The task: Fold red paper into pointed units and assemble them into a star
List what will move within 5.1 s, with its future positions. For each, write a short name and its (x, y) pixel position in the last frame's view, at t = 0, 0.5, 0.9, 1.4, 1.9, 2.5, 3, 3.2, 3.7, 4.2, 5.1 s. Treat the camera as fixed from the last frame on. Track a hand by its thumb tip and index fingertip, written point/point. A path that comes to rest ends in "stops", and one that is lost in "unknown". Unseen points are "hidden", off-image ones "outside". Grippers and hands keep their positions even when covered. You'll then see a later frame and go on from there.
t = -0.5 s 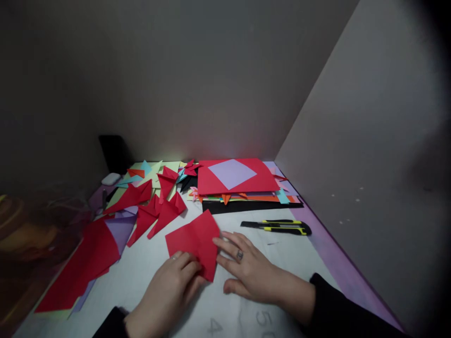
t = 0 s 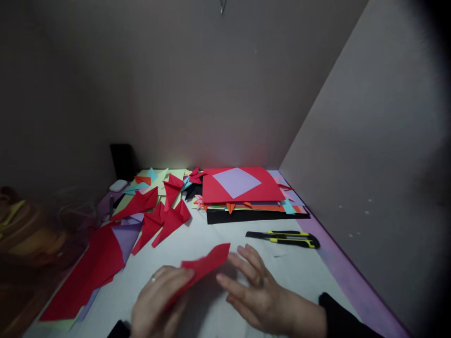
red folded origami paper: (201, 268) (220, 268) (217, 248) (216, 249) (212, 251) (211, 247) (211, 248) (211, 248) (211, 248) (212, 245) (215, 245)
left hand: (183, 284)/(191, 274) (203, 268)/(195, 265) (202, 265)/(195, 246) (193, 292)/(211, 276) (194, 300)/(202, 299) (199, 277)/(201, 288) (197, 274)/(200, 283) (196, 275)/(198, 283) (190, 280)/(191, 287) (191, 288)/(210, 276) (190, 290)/(211, 273)
right hand: (235, 293)/(222, 277) (231, 259)/(230, 239) (228, 280)/(213, 267) (225, 281)/(209, 272) (228, 269)/(223, 271) (222, 246)/(228, 253) (222, 244)/(226, 248) (222, 244)/(226, 247) (222, 244)/(226, 247) (222, 244)/(226, 247) (241, 268)/(242, 248)

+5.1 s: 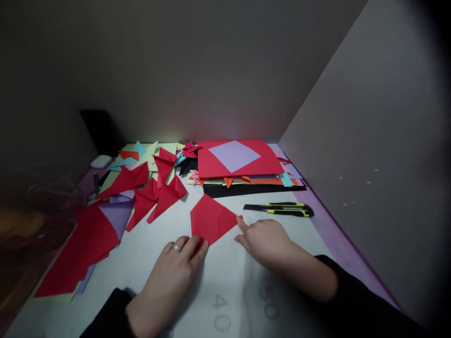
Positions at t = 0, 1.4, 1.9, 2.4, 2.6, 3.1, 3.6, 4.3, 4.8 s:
red folded origami paper: (212, 219) (211, 219) (200, 222) (196, 226) (197, 229) (198, 230) (203, 229) stops
left hand: (188, 260)/(208, 244) (193, 242)/(197, 218) (178, 248)/(192, 230) (192, 250)/(192, 252) (185, 246)/(191, 245) (189, 246)/(188, 250) (200, 229)/(192, 233) (198, 226)/(192, 232) (197, 223)/(193, 228)
right hand: (237, 238)/(238, 220) (217, 256)/(210, 241) (217, 258)/(203, 242) (220, 257)/(203, 246) (222, 255)/(206, 247) (224, 261)/(212, 262) (228, 264)/(215, 268) (228, 268)/(214, 269) (230, 270)/(230, 277)

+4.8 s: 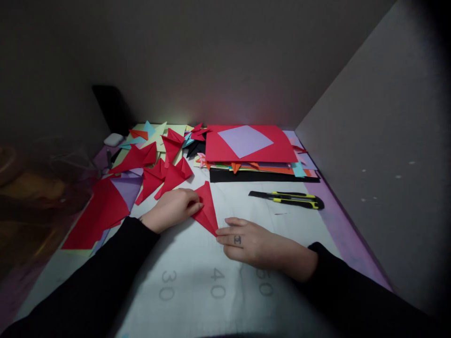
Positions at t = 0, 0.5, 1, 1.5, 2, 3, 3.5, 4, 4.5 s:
red folded origami paper: (206, 207) (206, 208) (199, 204) (199, 206) (200, 204) (200, 208) (204, 206) (205, 184) (188, 184)
left hand: (200, 203)/(197, 207) (201, 203)/(193, 206) (218, 271)/(229, 237) (177, 220)/(175, 203) (208, 241)/(216, 218) (189, 208)/(188, 198) (186, 212)/(189, 215) (199, 210)/(191, 192) (193, 198)/(194, 193)
right hand: (228, 247)/(229, 254) (226, 252)/(226, 263) (225, 257)/(216, 258) (233, 255)/(223, 258) (239, 246)/(232, 254) (230, 247)/(220, 247) (226, 217)/(227, 206) (216, 207)/(222, 209) (203, 201)/(201, 203)

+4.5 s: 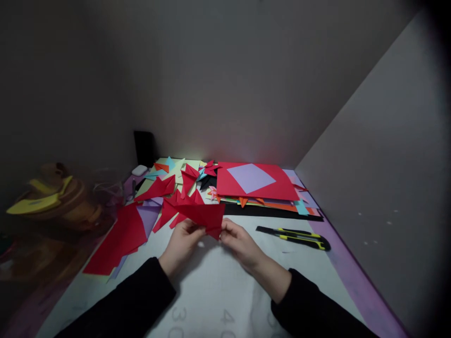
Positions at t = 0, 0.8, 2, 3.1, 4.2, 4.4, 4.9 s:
red folded origami paper: (206, 216) (207, 218) (202, 211) (221, 221) (233, 221) (233, 216) (231, 212)
left hand: (209, 230)/(209, 225) (217, 235)/(213, 234) (215, 229)/(213, 231) (216, 233)/(214, 239) (219, 240)/(216, 243) (214, 236)/(218, 237) (214, 236)/(216, 231)
right hand: (219, 233)/(216, 235) (218, 247)/(220, 243) (219, 229)/(225, 225) (220, 229)/(224, 233) (227, 227)/(228, 223) (227, 223)/(228, 222) (228, 222)/(229, 225)

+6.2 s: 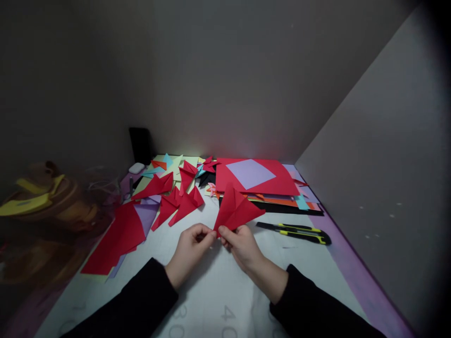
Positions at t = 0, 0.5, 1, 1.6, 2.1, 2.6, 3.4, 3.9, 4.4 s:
red folded origami paper: (235, 209) (230, 214) (223, 217) (214, 220) (206, 214) (191, 211) (186, 204) (196, 218) (210, 228)
left hand: (217, 232)/(215, 240) (216, 231)/(212, 238) (210, 226)/(207, 232) (215, 228)/(214, 231) unknown
right hand: (219, 225)/(223, 238) (214, 231)/(222, 245) (209, 241)/(216, 246) (210, 244)/(214, 249) (209, 243)/(214, 246) (209, 243)/(217, 249) (210, 233)/(213, 233) (214, 235)/(216, 244) (224, 231)/(222, 236)

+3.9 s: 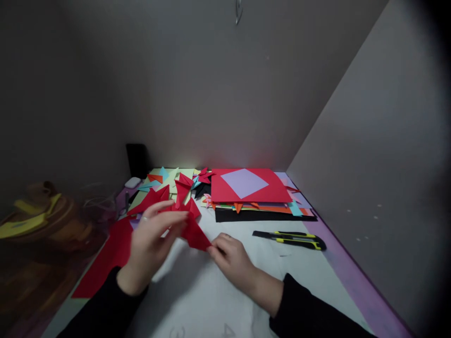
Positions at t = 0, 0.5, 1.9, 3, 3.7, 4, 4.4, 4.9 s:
red folded origami paper: (192, 230) (206, 240) (196, 212) (197, 240) (217, 220) (217, 222) (221, 227) (220, 225)
left hand: (181, 223)/(180, 215) (193, 239)/(200, 244) (172, 209)/(172, 210) (196, 229)/(192, 235) (195, 244)/(199, 229) (193, 238)/(196, 235) (192, 238)/(194, 236) (196, 240)/(195, 242)
right hand: (211, 247)/(212, 257) (220, 242)/(218, 247) (214, 238)/(219, 244) (224, 244)/(213, 234) (231, 226)/(228, 226) (231, 228)/(231, 230) (229, 232)/(228, 232) (226, 233)/(230, 234)

